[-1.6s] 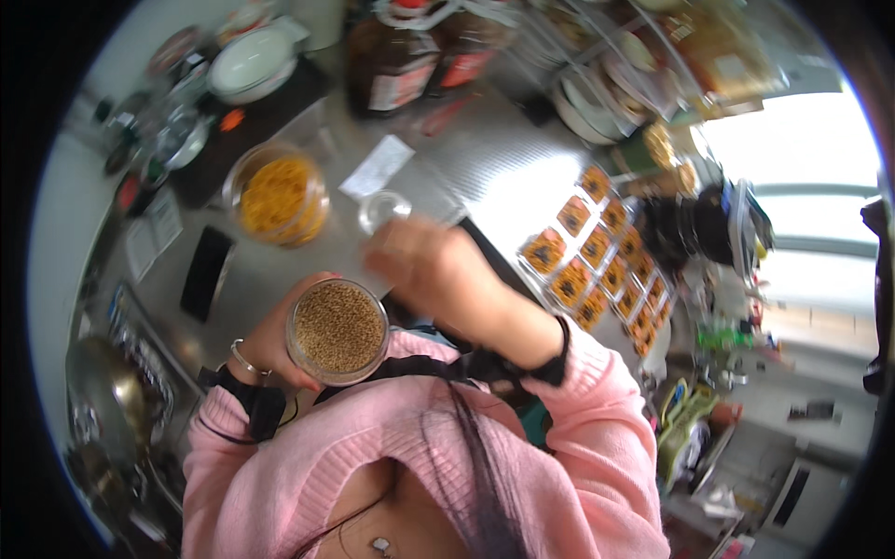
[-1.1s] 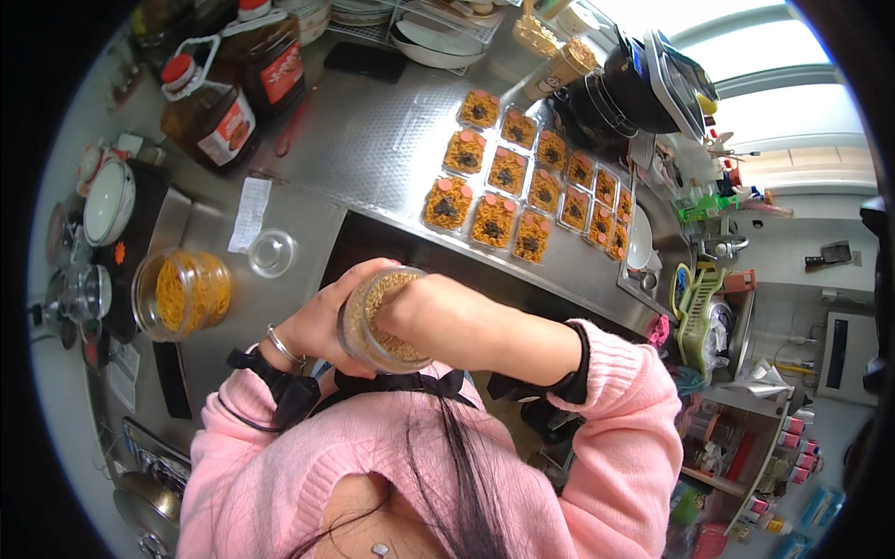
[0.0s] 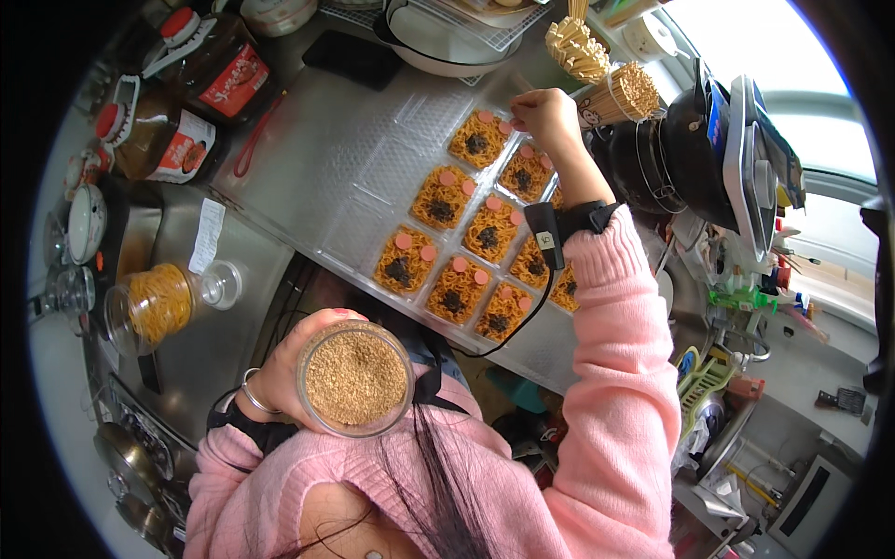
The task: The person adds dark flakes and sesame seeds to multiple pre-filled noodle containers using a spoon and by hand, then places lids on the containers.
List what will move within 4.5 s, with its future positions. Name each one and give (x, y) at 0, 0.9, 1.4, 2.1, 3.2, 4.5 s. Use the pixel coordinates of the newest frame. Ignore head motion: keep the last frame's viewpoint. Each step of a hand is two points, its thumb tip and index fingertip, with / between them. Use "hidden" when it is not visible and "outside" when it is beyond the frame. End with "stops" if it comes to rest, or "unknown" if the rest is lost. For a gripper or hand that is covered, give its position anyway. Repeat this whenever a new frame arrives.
glass jar of sesame seeds: (354, 377) (333, 382) (351, 372) (377, 357) (485, 410) (509, 431)
left hand: (340, 441)/(345, 313) (315, 438)/(328, 319) unknown
right hand: (513, 108)/(511, 105) (568, 157)/(564, 157) (607, 191)/(600, 187) (418, 390)/(402, 368) (624, 222)/(621, 220) (653, 269)/(652, 271)

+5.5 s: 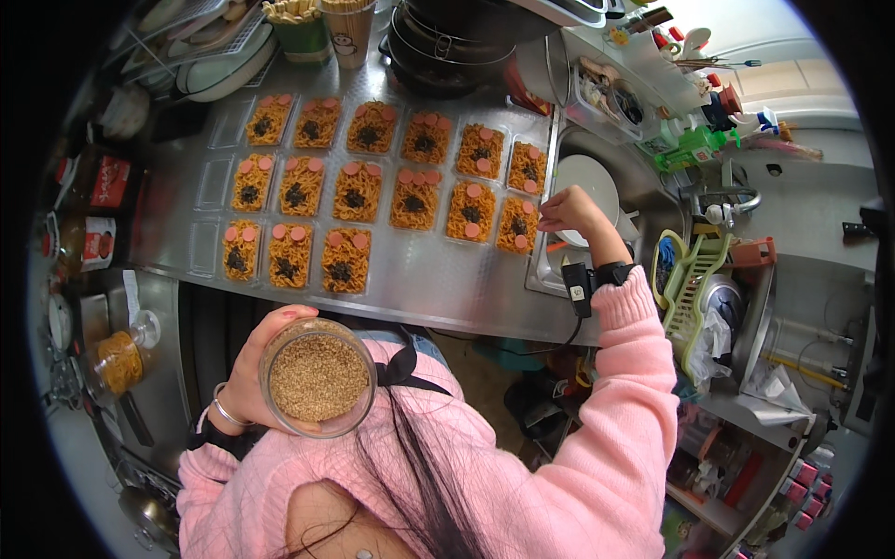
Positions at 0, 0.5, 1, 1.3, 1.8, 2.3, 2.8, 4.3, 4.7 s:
glass jar of sesame seeds: hidden hidden hidden (252, 391) (243, 372) (228, 360) (245, 328) (202, 363) (187, 365)
right hand: (540, 212)/(539, 214) (500, 199)/(498, 201) (459, 188)/(450, 186) (453, 189)/(438, 181) (440, 182)/(437, 177) (242, 393)/(233, 378) (218, 308)/(220, 304) (331, 158)/(329, 159) (287, 155)/(287, 158)

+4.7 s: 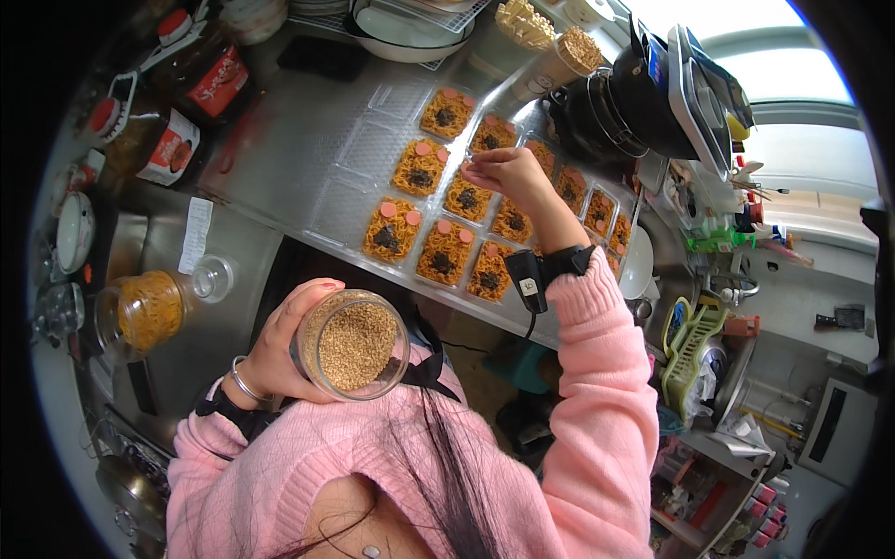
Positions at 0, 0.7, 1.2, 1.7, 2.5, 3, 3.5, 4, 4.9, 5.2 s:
glass jar of sesame seeds: (354, 345) (320, 345) (319, 354) (326, 356) (362, 335) (412, 332) (400, 361) (412, 387) (423, 401) (410, 391)
left hand: (340, 399)/(331, 289) (315, 397)/(298, 291) (312, 405)/(298, 301) (314, 404)/(310, 302) (359, 390)/(362, 289) (404, 381)/(411, 287) (408, 411)/(374, 316) (419, 434)/(384, 346) (438, 444)/(389, 367) (427, 435)/(375, 357)
right hand: (480, 161)/(471, 161) (441, 192)/(432, 194) (428, 215)/(417, 213) (484, 242)/(467, 234) (386, 388)/(371, 349) (438, 345)/(433, 332) (477, 245)/(472, 233) (467, 236)/(463, 229) (521, 264)/(510, 258) (481, 396)/(457, 387)

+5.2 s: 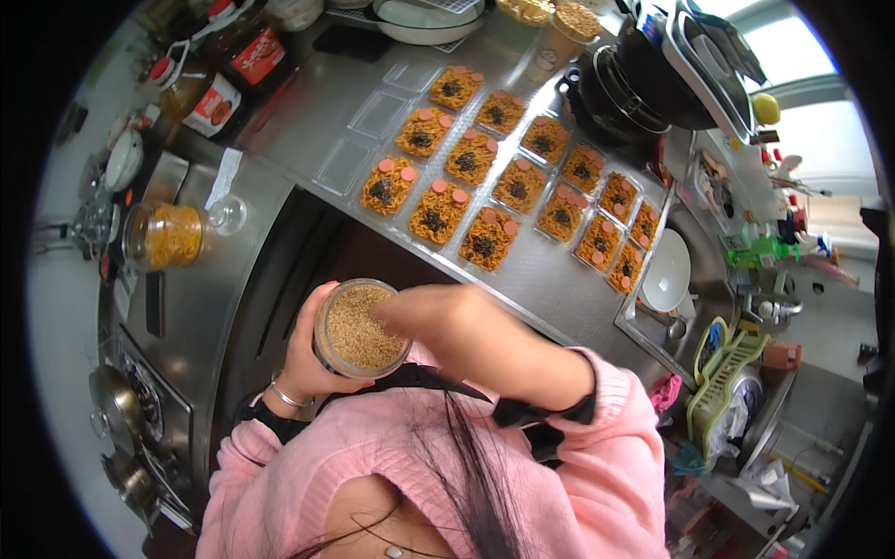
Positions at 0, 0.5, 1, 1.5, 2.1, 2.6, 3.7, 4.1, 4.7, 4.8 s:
glass jar of sesame seeds: (361, 328) (245, 301) (195, 308) (208, 305) (206, 292) (210, 294) (169, 300) (63, 186) (84, 159) (82, 161)
clear glass jar lid: (225, 215) (225, 215) (225, 215) (225, 215) (165, 275) (170, 306) (111, 307) hidden hidden hidden
left hand: (371, 385)/(332, 285) (261, 366)/(214, 286) (207, 356)/(180, 302) (212, 329)/(175, 304) (208, 314)/(165, 286) (205, 304)/(172, 279) (169, 324)/(143, 291) (148, 330)/(143, 317) (150, 320)/(144, 310) (150, 319)/(144, 308)
right hand: (419, 336)/(389, 314) (241, 341)/(239, 331) (186, 347)/(181, 332) (245, 237)/(228, 195) (191, 291)/(164, 252) (194, 320)/(166, 295) (140, 315)/(109, 291) unknown

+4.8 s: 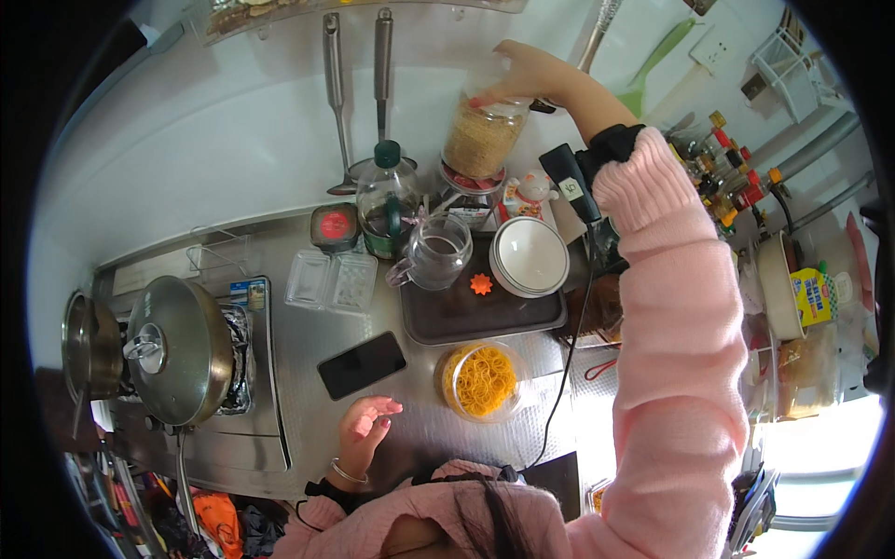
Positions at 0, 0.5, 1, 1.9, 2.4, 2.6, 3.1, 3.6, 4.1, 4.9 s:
round clear tub of yellow noodles: (482, 380) (482, 380) (517, 389) (629, 229) (562, 435) (560, 445) (587, 428) (595, 407) (619, 377) (629, 388)
yellow noodle strand: hidden hidden hidden hidden hidden hidden hidden hidden (621, 374) (639, 367)
left hand: (389, 420)/(388, 400) (408, 429)/(412, 414) (415, 436)/(418, 422) (416, 433)/(420, 420) (504, 452)/(511, 446) (563, 462)/(572, 458) (594, 434)/(594, 428) (605, 396)/(603, 393) (622, 371)/(621, 369) (639, 357)/(640, 355)
right hand: (473, 108)/(495, 52) (511, 428)/(502, 406) (528, 427)/(533, 421) (642, 278)/(646, 272) (563, 487)/(563, 482) (539, 492)/(540, 485) (564, 464)/(564, 460) (580, 439)/(576, 433) (602, 406)/(603, 399) (640, 378)/(639, 374)

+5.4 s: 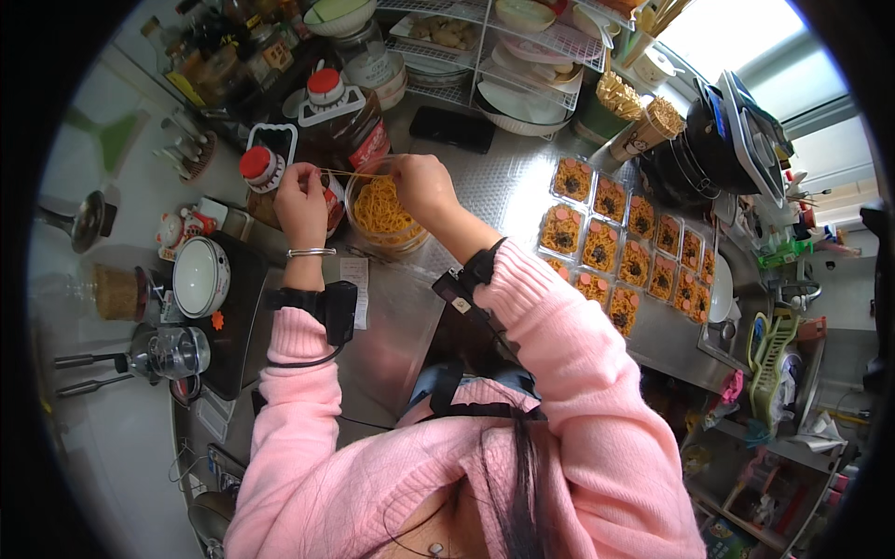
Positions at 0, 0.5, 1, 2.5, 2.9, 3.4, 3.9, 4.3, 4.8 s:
yellow noodle strand: (352, 173) (380, 185) (382, 202) (346, 191) (345, 192) (355, 203) (408, 219) (450, 234) (490, 339)
left hand: (322, 171)/(321, 170) (349, 185)/(355, 171) (372, 204)/(372, 186) (332, 186)/(334, 183) (337, 191)/(337, 186) (349, 208)/(347, 198) (317, 191)/(320, 192) (356, 189)/(355, 173) (483, 338)/(489, 341)
right hand: (399, 177)/(395, 176) (387, 183)/(385, 181) (384, 190)/(382, 189) (382, 208)/(370, 190) (356, 200)/(357, 185) (364, 209)/(360, 203) (406, 179)/(400, 173) (458, 237)/(458, 238) (501, 343)/(499, 338)

